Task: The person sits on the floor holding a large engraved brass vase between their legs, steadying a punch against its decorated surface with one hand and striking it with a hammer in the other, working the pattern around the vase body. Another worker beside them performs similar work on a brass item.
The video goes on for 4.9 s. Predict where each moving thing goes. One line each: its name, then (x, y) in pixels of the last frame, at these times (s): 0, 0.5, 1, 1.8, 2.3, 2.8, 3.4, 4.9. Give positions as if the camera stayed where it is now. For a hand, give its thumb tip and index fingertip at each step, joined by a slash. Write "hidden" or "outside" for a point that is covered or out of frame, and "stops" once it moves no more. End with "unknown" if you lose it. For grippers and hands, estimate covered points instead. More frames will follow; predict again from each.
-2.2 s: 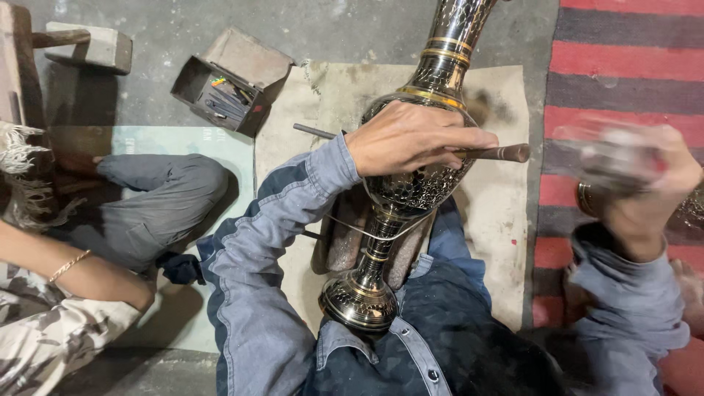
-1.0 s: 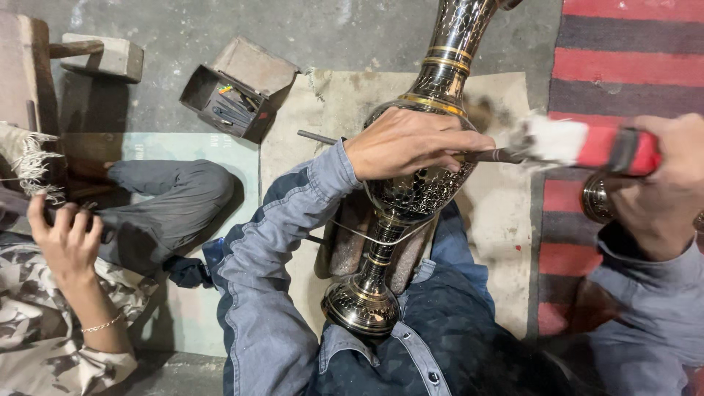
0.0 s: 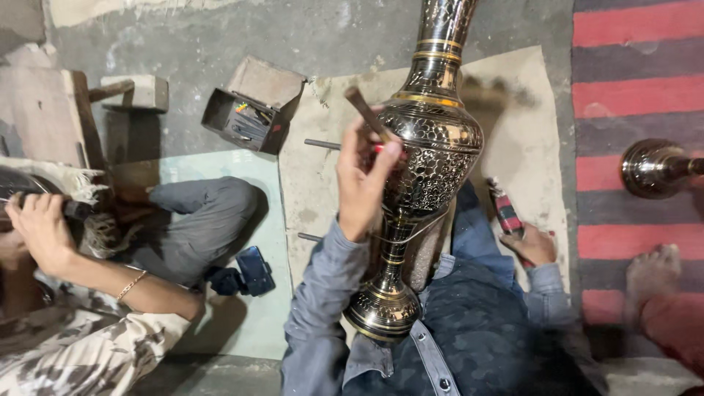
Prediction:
red and black taped hammer stick: (507, 215) (512, 108) (458, 109) (466, 113) (471, 113) (479, 100) (478, 121) (442, 112)
metal punch: (372, 119) (393, 157) (396, 167) (388, 174) (390, 172) (390, 167) hidden (386, 166)
left hand: (394, 145)/(380, 110) (417, 154)/(399, 141) (417, 158)/(401, 145) (403, 159)/(383, 149) (405, 161)/(402, 152) (409, 161)/(399, 154) (410, 168)/(395, 168) (401, 168)/(392, 159)
right hand: (495, 232)/(512, 221) (563, 117)/(568, 94) (554, 96)/(538, 60) (536, 91)/(533, 67) (544, 100)/(536, 70) (564, 106)/(545, 68) (545, 122)/(535, 91) (524, 127)/(508, 90)

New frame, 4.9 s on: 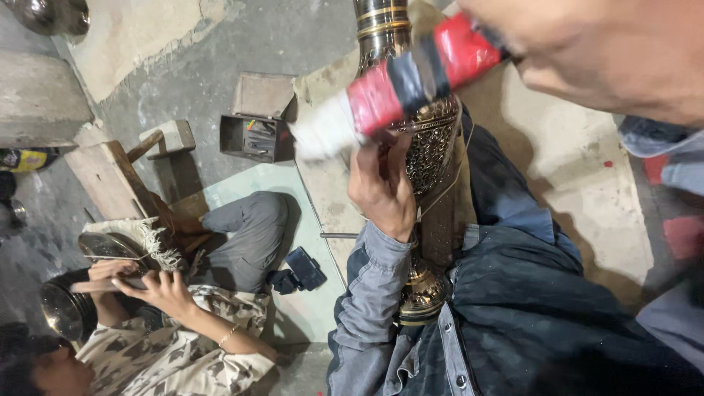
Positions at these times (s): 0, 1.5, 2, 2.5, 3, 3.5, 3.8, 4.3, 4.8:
red and black taped hammer stick: (416, 79) (578, 19) (443, 58) (433, 86) (444, 75) (507, 63) (532, 126) (610, 10) (598, 46)
metal punch: (383, 148) (378, 149) (382, 161) (385, 159) (389, 146) (392, 131) (325, 139) (431, 120) (457, 111)
left hand: (399, 146)/(386, 139) (406, 145)/(380, 131) (403, 139)/(380, 125) (398, 147)/(387, 137) (408, 141)/(393, 127) (398, 146)/(386, 125) (362, 145)/(332, 122) (437, 144)/(429, 111) (448, 140)/(451, 104)
right hand: (516, 65)/(482, 30) (534, 53)/(525, 27) (498, 57)/(477, 35) (510, 71)/(489, 30) (494, 71)/(468, 32) (594, 78)/(595, 54) (508, 138)/(519, 121) (575, 36)/(616, 1) (622, 28)/(637, 20)

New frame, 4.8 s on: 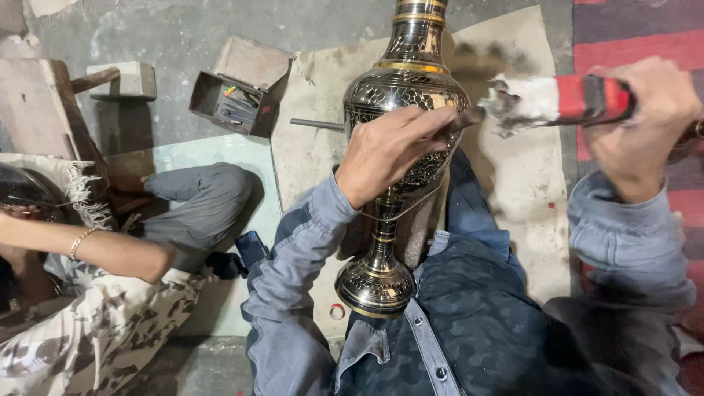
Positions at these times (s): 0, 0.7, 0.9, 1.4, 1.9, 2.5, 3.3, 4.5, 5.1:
red and black taped hammer stick: (572, 100) (625, 66) (598, 72) (647, 70) (599, 89) (578, 124) (670, 76) (611, 79) (607, 124)
metal punch: (456, 122) (458, 121) (462, 120) (470, 120) (462, 121) (470, 143) (474, 122) (483, 124) (487, 143)
left hand: (441, 148)/(455, 114) (443, 142)/(449, 110) (445, 142)/(453, 109) (453, 141)/(464, 104) (448, 146)/(462, 107) (451, 153)/(480, 123) (453, 142)/(469, 105) (460, 145)/(479, 103) (459, 147)/(494, 122)
right hand: (593, 90)/(605, 87) (562, 83)/(589, 53) (568, 83)/(590, 62) (577, 77)/(586, 75) (607, 75)/(622, 68) (572, 92)/(594, 90) (594, 79)/(613, 62) (641, 74)/(655, 74) (597, 93)/(624, 94)

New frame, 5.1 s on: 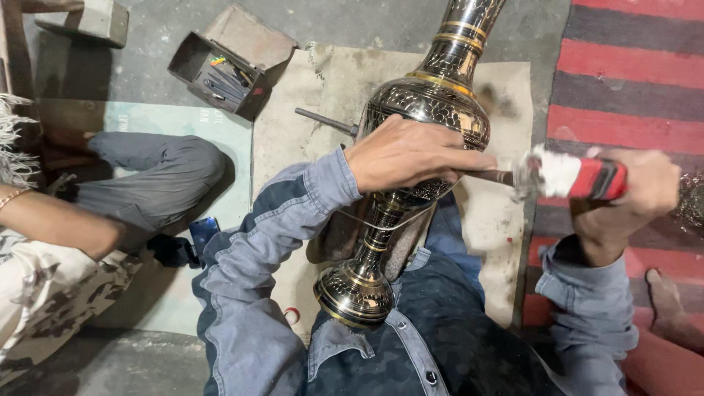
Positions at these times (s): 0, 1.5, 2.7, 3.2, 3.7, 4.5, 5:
red and black taped hammer stick: (581, 178) (616, 146) (492, 183) (650, 41) (476, 68) (489, 73) (498, 86)
metal punch: (482, 174) (494, 155) (387, 111) (395, 127) (397, 138) (406, 130) (400, 145)
left hand: (454, 172)/(492, 156) (464, 171)/(493, 138) (408, 139)/(392, 103) (416, 145)/(394, 112) (419, 150)/(401, 124) (419, 150)/(405, 121) (417, 153)/(410, 133)
right hand: (577, 150)/(601, 155) (624, 150)/(642, 140) (479, 207)/(489, 201) (545, 74)/(558, 65) (547, 89)/(530, 47) (517, 101)/(519, 69) (536, 104)/(542, 69)

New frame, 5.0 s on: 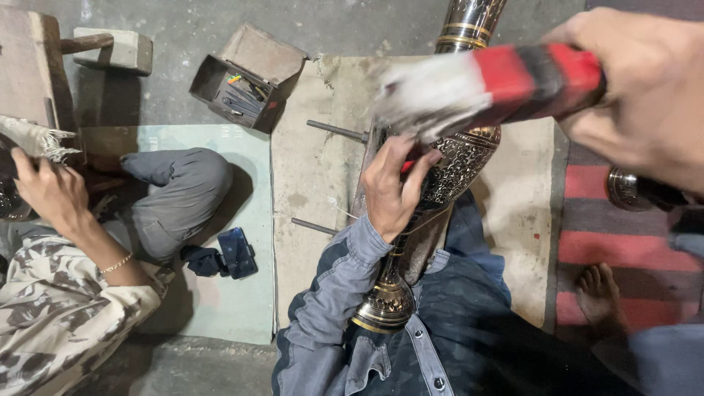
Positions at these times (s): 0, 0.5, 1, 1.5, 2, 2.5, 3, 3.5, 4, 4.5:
red and black taped hammer stick: (506, 84) (493, 61) (525, 202) (545, 136) (609, 151) (674, 137) (626, 124) (675, 137) (634, 132) (645, 127)
metal punch: (411, 148) (403, 145) (376, 111) (503, 140) (511, 150) (511, 134) (513, 134) (517, 136) (518, 141) (507, 146)
left hand: (429, 155)/(421, 136) (423, 151)/(407, 134) (399, 133)/(387, 105) (473, 160)/(503, 119) (479, 160)/(521, 136) (478, 155)/(508, 114) (479, 155)/(512, 119) (481, 153)/(513, 121) (482, 158)/(513, 127) (474, 166)/(504, 131)
right hand: (549, 99)/(552, 63) (561, 85)/(552, 55) (491, 215)/(500, 193) (570, 144)/(587, 134) (606, 140)/(636, 146) (605, 111)/(643, 99) (614, 115)/(640, 105) (610, 126)/(641, 124) (612, 122)/(628, 128) (599, 119)/(642, 105)

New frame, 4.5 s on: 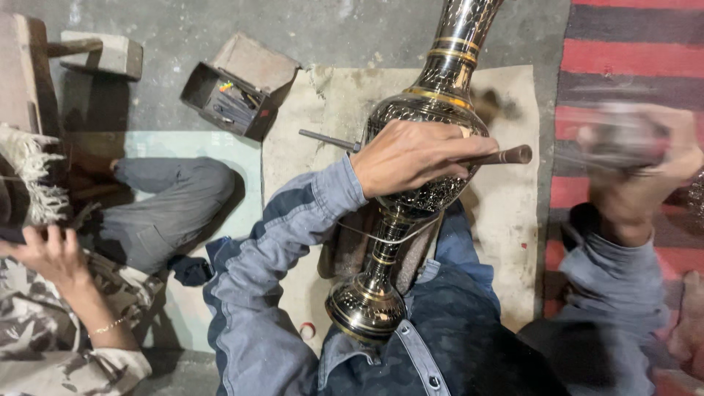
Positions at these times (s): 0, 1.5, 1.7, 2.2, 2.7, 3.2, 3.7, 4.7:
red and black taped hammer stick: (625, 141) (646, 155) (658, 157) (620, 154) (575, 153) (495, 193) (638, 89) (542, 99)
metal punch: (495, 157) (490, 156) (490, 156) (488, 154) (483, 148) (413, 118) (419, 137) (422, 148)
left hand: (464, 176)/(492, 142) (461, 171)/(492, 141) (460, 169)/(492, 142) (458, 166)/(491, 139) (455, 155)/(485, 126) (423, 149)/(409, 106) (432, 152)/(422, 116) (436, 159)/(431, 130)
right hand: (582, 132)/(621, 119) (590, 149)/(604, 137) (597, 140)/(618, 136) (609, 139)/(624, 133) (561, 148)/(573, 152) (485, 210)/(498, 212) (582, 88)/(613, 58) (547, 103)/(561, 78)

